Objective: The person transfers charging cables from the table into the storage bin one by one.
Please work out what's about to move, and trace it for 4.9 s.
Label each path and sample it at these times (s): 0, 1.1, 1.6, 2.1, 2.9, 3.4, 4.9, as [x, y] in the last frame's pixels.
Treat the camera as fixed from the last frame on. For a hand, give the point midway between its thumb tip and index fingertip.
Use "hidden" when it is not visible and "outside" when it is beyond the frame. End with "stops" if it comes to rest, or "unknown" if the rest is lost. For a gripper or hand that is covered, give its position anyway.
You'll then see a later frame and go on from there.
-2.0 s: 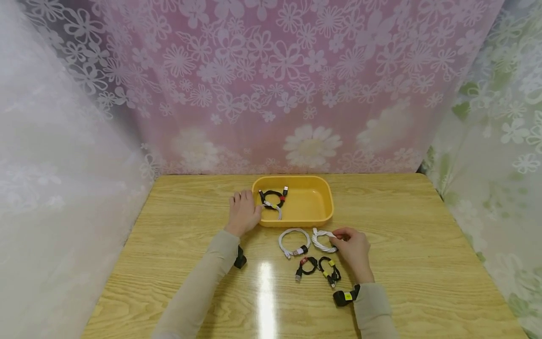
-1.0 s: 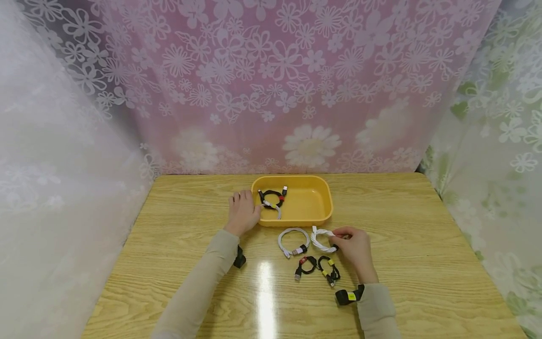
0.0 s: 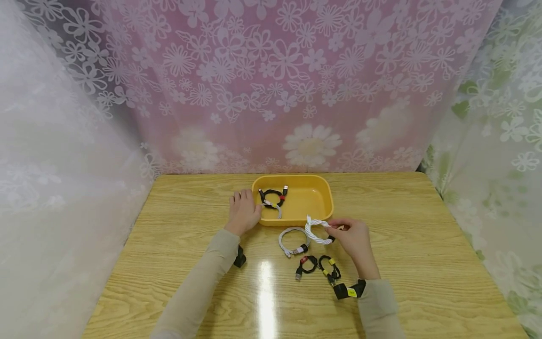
twisted white coiled cable: [319, 231] [304, 207] [298, 205] [294, 208] stops
right hand: [332, 226] [315, 202] [310, 200] [306, 201] [306, 205] [306, 207] [308, 199]

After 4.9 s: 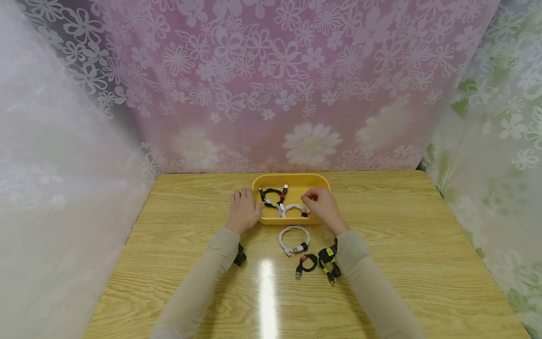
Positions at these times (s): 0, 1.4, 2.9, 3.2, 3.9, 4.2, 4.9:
right hand: [307, 198] [315, 230] [314, 235] [313, 235] [315, 233] [316, 231] [318, 222]

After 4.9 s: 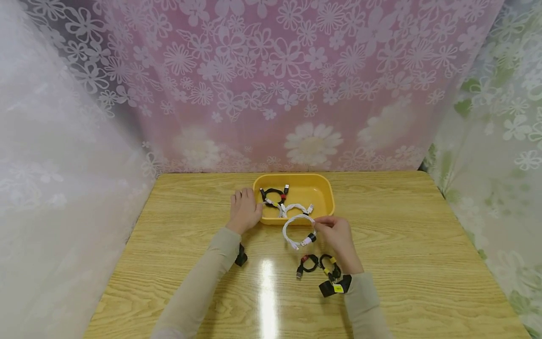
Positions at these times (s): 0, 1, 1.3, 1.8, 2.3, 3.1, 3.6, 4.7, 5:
white looped cable with black tie: [299, 231] [302, 209] [301, 203] [302, 198] stops
right hand: [319, 222] [322, 201] [320, 195] [320, 189] [319, 186] [318, 191] [317, 194] [317, 201] [317, 199]

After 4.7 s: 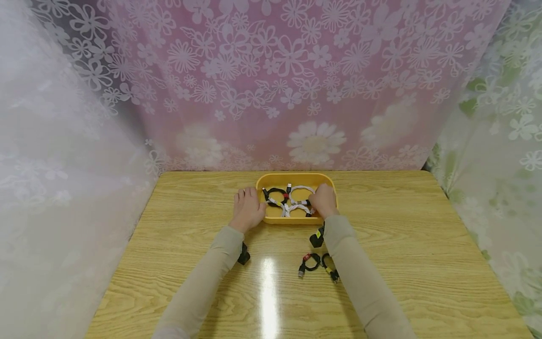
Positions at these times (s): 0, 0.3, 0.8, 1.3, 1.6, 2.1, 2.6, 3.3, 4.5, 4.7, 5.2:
right hand: [319, 200] [319, 198] [321, 186] [325, 185] [328, 187] [334, 199] [341, 228] [345, 259] stops

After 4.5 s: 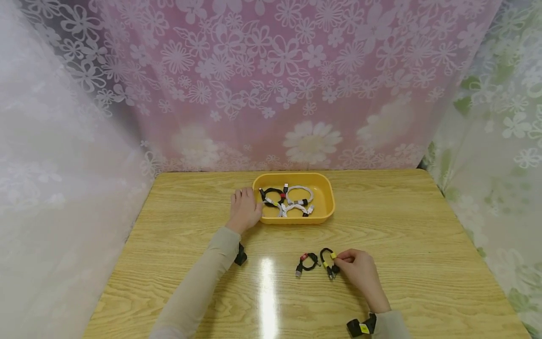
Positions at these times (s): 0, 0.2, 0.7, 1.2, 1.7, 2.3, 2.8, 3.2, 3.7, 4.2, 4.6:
black cable with yellow ties: [329, 263] [330, 260] [330, 261] [331, 256] [330, 237] [331, 210] [323, 197] [319, 194] [317, 193] stops
right hand: [341, 259] [342, 257] [341, 256] [341, 254] [342, 236] [342, 209] [335, 195] [331, 193] [330, 193] [327, 193] [325, 196]

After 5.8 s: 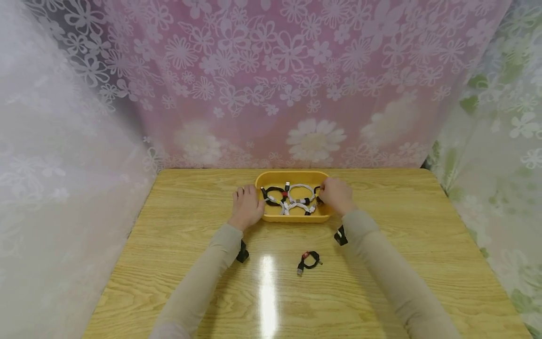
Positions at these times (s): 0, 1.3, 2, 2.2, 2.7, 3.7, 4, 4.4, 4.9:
small black cable with red tie: [309, 261] [309, 261] [309, 261] [309, 261] [309, 261] [310, 255] [312, 250] [315, 245] [318, 238]
right hand: [329, 194] [325, 206] [322, 238] [320, 245] [318, 252] [320, 247] [323, 242] [326, 238] [329, 231]

